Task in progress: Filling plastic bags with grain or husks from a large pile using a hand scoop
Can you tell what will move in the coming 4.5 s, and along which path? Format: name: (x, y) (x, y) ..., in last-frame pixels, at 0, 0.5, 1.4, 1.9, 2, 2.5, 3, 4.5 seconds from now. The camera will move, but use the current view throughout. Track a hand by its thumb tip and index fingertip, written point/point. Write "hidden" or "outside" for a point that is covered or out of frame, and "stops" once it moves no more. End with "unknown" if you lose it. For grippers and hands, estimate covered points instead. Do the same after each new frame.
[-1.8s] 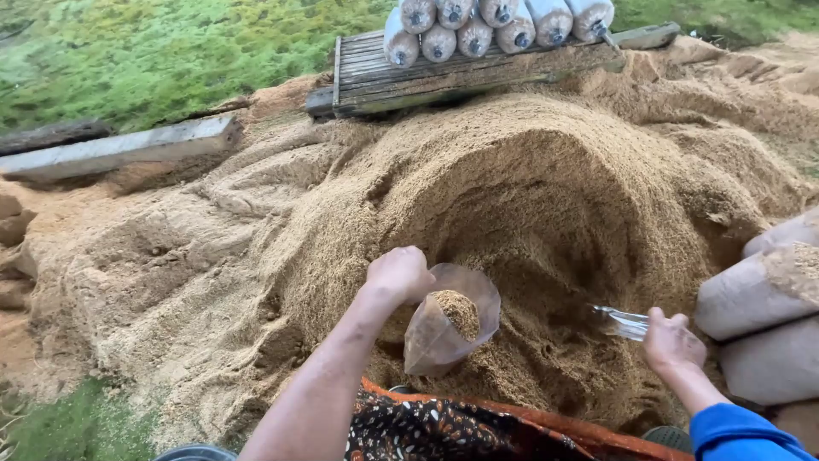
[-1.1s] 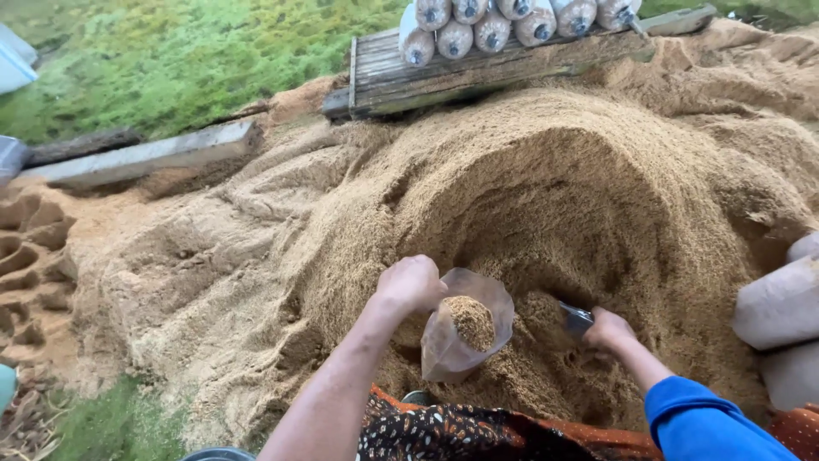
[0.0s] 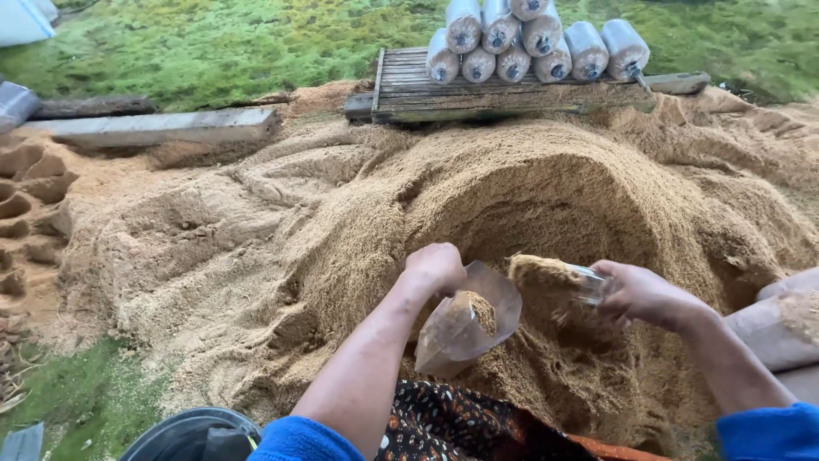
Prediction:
clear plastic bottle scoop: (566, 278) (510, 271) (573, 314) (550, 311) (555, 308) (561, 276) (504, 280) (549, 317)
left hand: (455, 282)/(448, 291) (443, 282)/(440, 284) (450, 281)/(436, 287) (446, 282)/(434, 287) (446, 280)/(434, 285) (446, 279)/(443, 283) (451, 274)/(442, 279) (447, 279)/(433, 281)
right hand: (599, 310)/(583, 287) (541, 252)/(531, 236) (585, 324)/(583, 314) (547, 343)/(557, 325) (554, 341)/(561, 319) (588, 303)/(578, 281) (535, 273)/(514, 258) (544, 352)/(554, 329)

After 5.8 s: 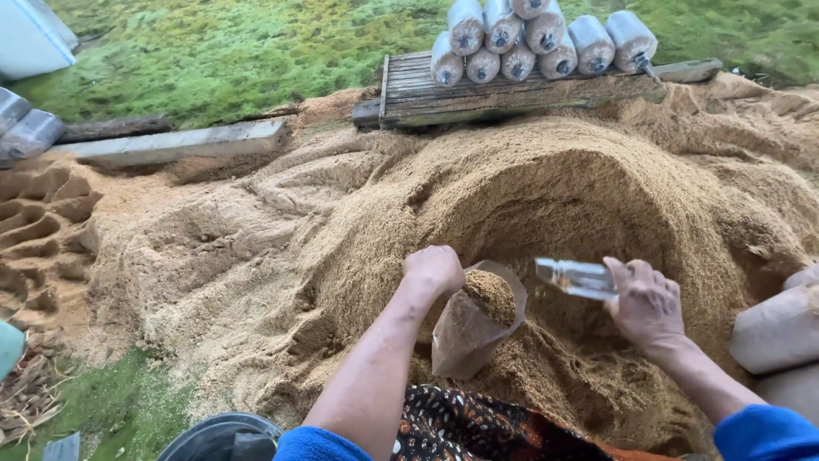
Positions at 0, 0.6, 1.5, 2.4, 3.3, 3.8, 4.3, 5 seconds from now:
clear plastic bag of sawdust: (476, 319) (461, 336) (475, 316) (469, 317) (460, 335) (458, 334) (459, 335) (469, 336)
clear plastic bottle scoop: (580, 278) (580, 315) stops
left hand: (453, 272)/(443, 274) (444, 282)/(440, 293) (442, 273)/(431, 275) (441, 279)/(433, 283) (451, 276)/(442, 279) (446, 275)/(441, 279) (447, 276)/(441, 279) (431, 294)/(420, 279)
right hand: (609, 297)/(611, 259) (468, 307)/(465, 309) (508, 287)/(511, 293) (507, 290)/(509, 292) (486, 322)/(491, 326) (494, 342)/(489, 333) (477, 321)/(471, 318) (422, 241)/(414, 212)

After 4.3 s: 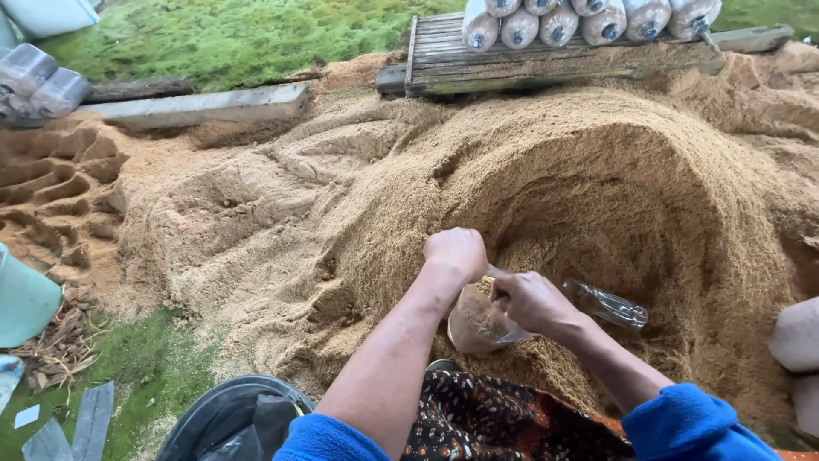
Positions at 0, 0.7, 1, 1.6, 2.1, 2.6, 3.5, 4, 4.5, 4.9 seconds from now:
clear plastic bag of sawdust: (481, 318) (490, 319) (495, 313) (482, 319) (481, 319) (484, 321) (479, 319) (482, 314) (503, 316) (524, 307)
left hand: (472, 257)/(465, 259) (454, 275)/(443, 258) (485, 267)/(470, 263) (484, 266)/(472, 262) (485, 269)/(473, 263) (484, 270)/(472, 263) (476, 275)/(466, 274) (476, 269)/(468, 266) (478, 271)/(468, 278) (464, 223)/(459, 204)
right hand: (500, 304)/(494, 301) (449, 221)/(441, 189) (505, 248)/(497, 249) (498, 306)/(499, 305) (503, 316)/(502, 309) (499, 320)/(495, 307) (492, 319)/(486, 315) (499, 310)/(490, 308) (521, 252)/(516, 247) (460, 222)/(447, 202)

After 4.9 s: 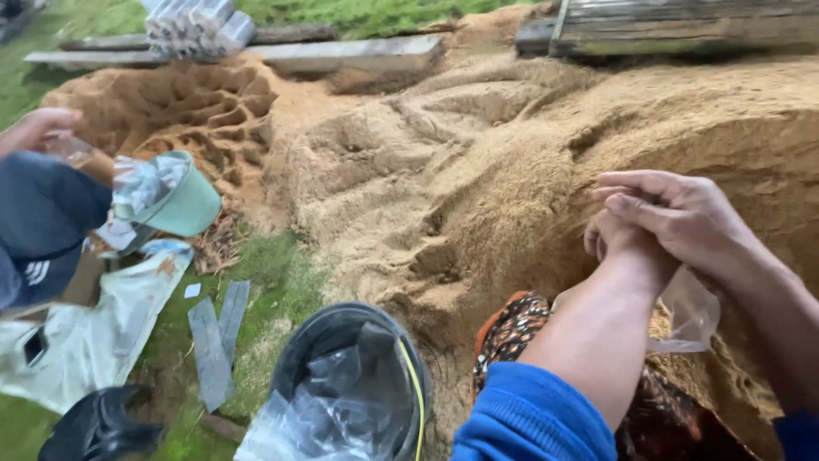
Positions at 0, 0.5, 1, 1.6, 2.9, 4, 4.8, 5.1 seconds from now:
clear plastic bag of sawdust: (665, 318) (621, 316) (597, 317) (599, 318) (618, 312) (579, 306) (587, 306) (588, 306)
clear plastic bottle scoop: (785, 345) (785, 345) (785, 345) (785, 345) (785, 345) (720, 351) (684, 376) (687, 369)
left hand: (610, 211)/(608, 190) (612, 263)/(598, 268) (605, 269)/(596, 264) (609, 268)/(598, 260) (610, 261)/(596, 252) (564, 252)/(555, 258) (568, 260)/(550, 259) (568, 260)/(553, 259)
right hand: (619, 206)/(605, 183) (688, 261)/(677, 258) (597, 312)/(602, 300) (598, 307)/(598, 301) (628, 281)/(616, 269) (741, 389)/(749, 362) (672, 404)/(682, 402) (673, 393)/(683, 382)

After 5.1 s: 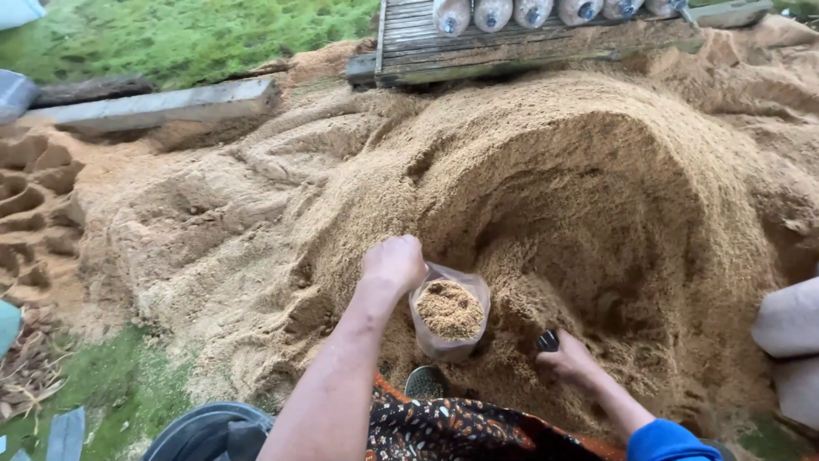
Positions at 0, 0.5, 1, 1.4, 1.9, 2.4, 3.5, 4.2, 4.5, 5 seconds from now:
clear plastic bag of sawdust: (449, 312) (446, 310) (450, 318) (456, 307) (454, 305) (449, 312) (455, 311) (464, 321) (458, 318) (456, 319)
clear plastic bottle scoop: (544, 336) (556, 291) (492, 271) (479, 270) (598, 325) (556, 325) (496, 265) (583, 308) stops
left hand: (421, 274)/(408, 276) (413, 284)/(404, 287) (423, 266)/(421, 267) (420, 262)/(416, 263) (413, 273)/(411, 272) (412, 279)/(407, 282) (421, 263)/(417, 264) (431, 291)/(420, 294) (428, 284)/(425, 295) (436, 282)/(429, 279)
right hand: (541, 358)/(546, 345) (563, 331)/(561, 300) (535, 281)/(526, 259) (513, 265)/(496, 249) (616, 350)/(620, 334) (553, 347)/(559, 325) (533, 262)/(512, 241) (589, 316)/(602, 283) (484, 293)/(470, 288) (501, 299)/(495, 309)

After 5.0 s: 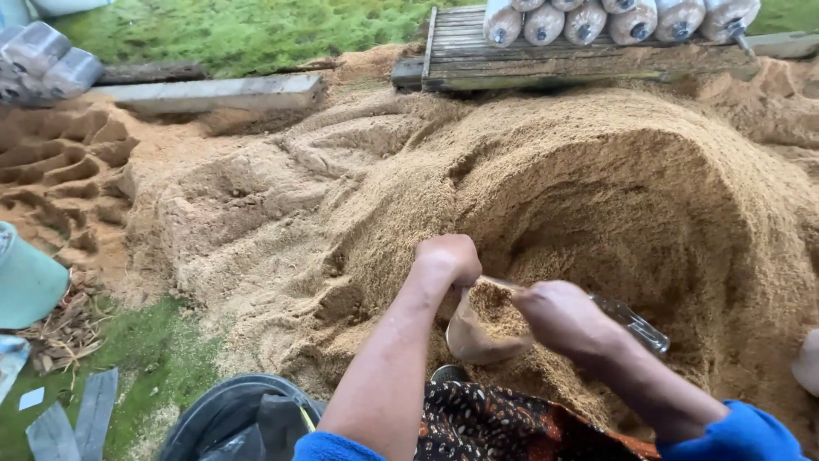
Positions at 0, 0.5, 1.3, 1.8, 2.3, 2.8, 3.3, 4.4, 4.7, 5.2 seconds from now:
right hand: (535, 308)/(527, 317) (521, 322)/(524, 326) (507, 308)/(499, 313) (517, 309)/(515, 306) (520, 323)/(520, 332) (511, 333)/(512, 339) (505, 327)/(502, 328) (499, 306)/(488, 304) (504, 308)/(505, 308) (510, 336)/(505, 334)

